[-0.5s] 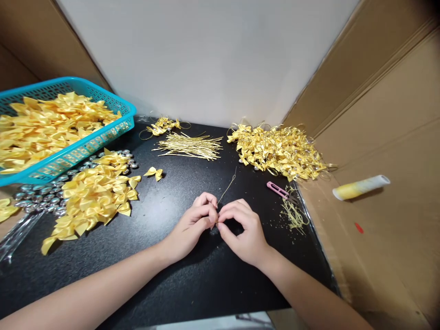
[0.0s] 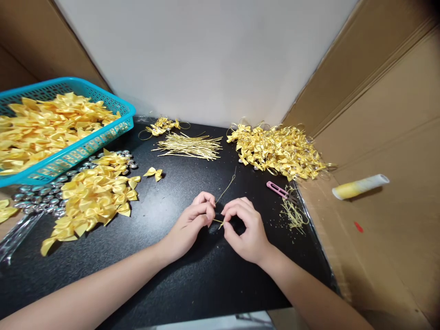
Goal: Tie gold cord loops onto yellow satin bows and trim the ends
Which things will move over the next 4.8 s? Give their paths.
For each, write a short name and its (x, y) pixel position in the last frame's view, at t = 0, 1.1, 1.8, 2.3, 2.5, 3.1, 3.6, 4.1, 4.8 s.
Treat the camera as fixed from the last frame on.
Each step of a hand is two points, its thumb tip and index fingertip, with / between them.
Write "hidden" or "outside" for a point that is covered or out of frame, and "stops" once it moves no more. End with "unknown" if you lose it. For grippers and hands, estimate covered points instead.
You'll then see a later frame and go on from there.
left hand: (210, 214)/(205, 228) (207, 210)/(202, 222) (207, 210)/(202, 223) (220, 224)/(232, 211) (221, 224)/(227, 222) (220, 218)/(213, 231) (220, 218)/(214, 231) (220, 221)/(213, 233) (217, 219)/(214, 229)
right hand: (228, 224)/(227, 227) (214, 234)/(219, 214) (221, 216)/(218, 229) (220, 220)/(220, 233) (220, 220)/(219, 232) (221, 221)/(220, 231) (228, 223)/(225, 233) (230, 221)/(225, 230) (231, 221)/(224, 230)

